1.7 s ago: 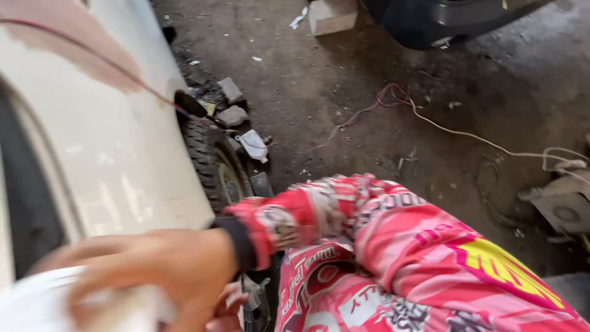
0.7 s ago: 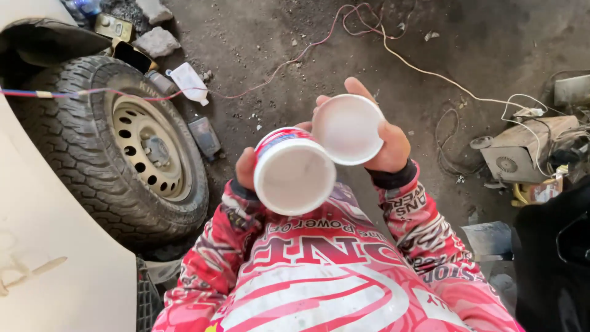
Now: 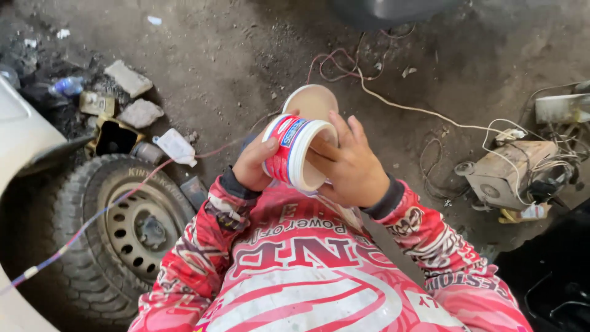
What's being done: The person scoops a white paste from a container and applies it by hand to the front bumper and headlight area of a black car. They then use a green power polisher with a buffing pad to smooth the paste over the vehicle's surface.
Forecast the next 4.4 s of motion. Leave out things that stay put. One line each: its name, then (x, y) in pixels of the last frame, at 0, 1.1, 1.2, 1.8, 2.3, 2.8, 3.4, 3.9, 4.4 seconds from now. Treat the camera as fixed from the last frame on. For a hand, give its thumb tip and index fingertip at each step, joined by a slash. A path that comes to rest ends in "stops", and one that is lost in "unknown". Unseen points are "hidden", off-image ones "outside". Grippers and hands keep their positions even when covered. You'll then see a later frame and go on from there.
white paste tub with red label: (299, 153) outside outside outside outside outside outside outside outside
round white plastic lid: (310, 104) outside outside outside outside outside outside outside outside
left hand: (272, 142)/(298, 114) outside outside outside outside outside outside outside outside
right hand: (315, 185)/(301, 151) outside outside outside outside outside outside outside outside

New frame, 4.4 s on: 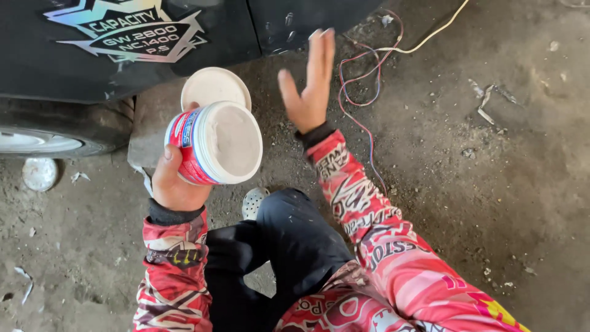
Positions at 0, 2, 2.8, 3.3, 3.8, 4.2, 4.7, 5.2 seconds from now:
white paste tub with red label: (215, 144) (241, 130) (238, 128) (265, 140) (340, 108) (410, 148) outside outside
round white plastic lid: (216, 89) (246, 71) (255, 73) (288, 79) (361, 76) (441, 114) outside outside
left hand: (167, 149)/(195, 107) (202, 139)/(217, 87) (200, 133)/(216, 94) (238, 134)/(249, 92) (324, 85)/(340, 84) (378, 102)/(401, 114) outside outside
right hand: (282, 69)/(317, 30) (362, 10)/outside (332, 53)/(329, 39) (347, 60)/(333, 44) outside (564, 202)/(533, 135) outside outside

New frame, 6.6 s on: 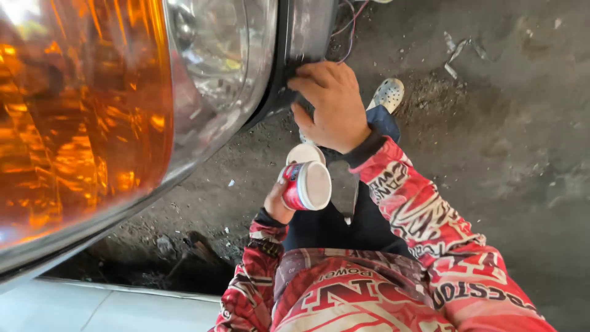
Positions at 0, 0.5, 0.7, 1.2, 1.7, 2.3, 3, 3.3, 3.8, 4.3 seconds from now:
white paste tub with red label: (306, 185) (346, 173) (352, 168) (361, 167) (336, 183) (287, 188) (353, 176) (371, 157) (332, 154) (349, 145)
round white plastic lid: (305, 156) (345, 140) (349, 136) (356, 134) (326, 154) (343, 150) (363, 146) (381, 128) (331, 131) (344, 122)
left hand: (282, 177)/(299, 160) (323, 166)/(335, 150) (329, 161)/(339, 145) (335, 159)/(344, 144) (316, 170)/(331, 159) (270, 171)/(290, 162) (341, 163)/(348, 150) (360, 144)/(363, 134) (320, 138)/(327, 139) (334, 130)/(338, 130)
right hand: (296, 103)/(294, 62) (311, 39)/outside (313, 6)/outside (339, 14)/outside (321, 107)/(330, 72) (306, 138)/(319, 107) (361, 209)/(358, 185) (396, 188)/(392, 157) (351, 58)/(323, 58) (348, 23)/(316, 32)

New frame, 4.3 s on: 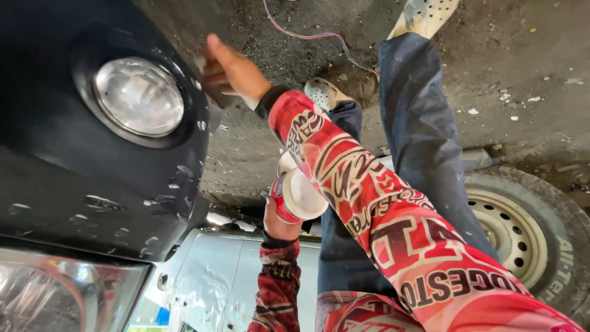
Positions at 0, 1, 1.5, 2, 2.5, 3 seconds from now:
white paste tub with red label: (299, 196) (266, 216) (227, 224) (181, 192) (153, 185) outside
round white plastic lid: (288, 162) (269, 150) (201, 130) (139, 132) (49, 92) outside
left hand: (265, 197)/(286, 172) (227, 217)/(250, 178) (182, 198)/(206, 152) (132, 190)/(162, 138) (102, 176)/(121, 113) outside
right hand: (210, 40)/(193, 61) outside outside outside outside unknown

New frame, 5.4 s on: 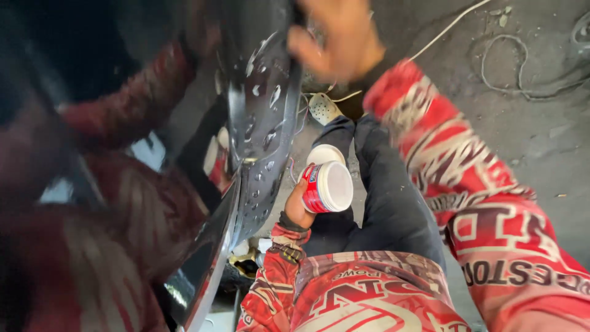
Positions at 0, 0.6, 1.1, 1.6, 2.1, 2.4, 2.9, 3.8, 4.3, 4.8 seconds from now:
white paste tub with red label: (326, 187) (327, 186) (341, 152) (378, 123) (368, 119) (381, 100) (374, 95) (367, 111) (395, 48) (400, 4)
round white plastic lid: (325, 156) (333, 160) (341, 133) (374, 101) (376, 80) (377, 64) (366, 60) (356, 74) (383, 4) outside
left hand: (304, 180)/(316, 166) (310, 168)/(323, 159) (319, 148)/(329, 143) (347, 126)/(352, 118) (342, 108)/(355, 96) (351, 95)/(361, 80) (349, 92)/(354, 78) (332, 116)/(346, 94) (357, 47)/(370, 27) outside
right hand: (295, 41)/(294, 18) (298, 130)/(312, 100) (326, 83)/(314, 69) outside (374, 16)/outside (415, 126)/(394, 91) (431, 81)/(405, 56) outside outside outside

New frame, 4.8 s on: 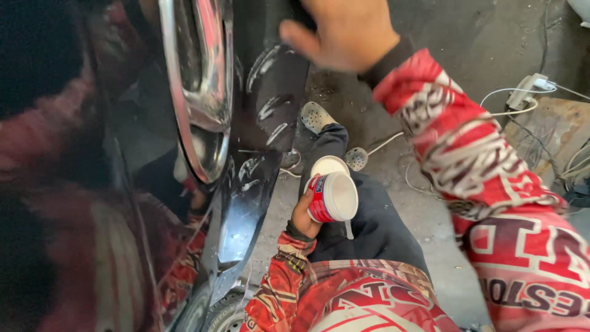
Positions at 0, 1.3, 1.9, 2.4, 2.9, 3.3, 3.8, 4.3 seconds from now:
white paste tub with red label: (332, 197) (417, 122) (426, 69) (422, 33) (419, 26) (411, 22) (401, 26) outside
round white plastic lid: (329, 167) (408, 77) (408, 29) outside outside outside outside outside
left hand: (309, 190)/(319, 175) (393, 112)/(394, 94) (389, 68)/(396, 51) (383, 27)/(392, 14) (382, 14)/(391, 7) (376, 19)/(390, 20) outside outside
right hand: (297, 51)/(294, 0) (447, 164)/(425, 142) outside outside outside outside outside outside

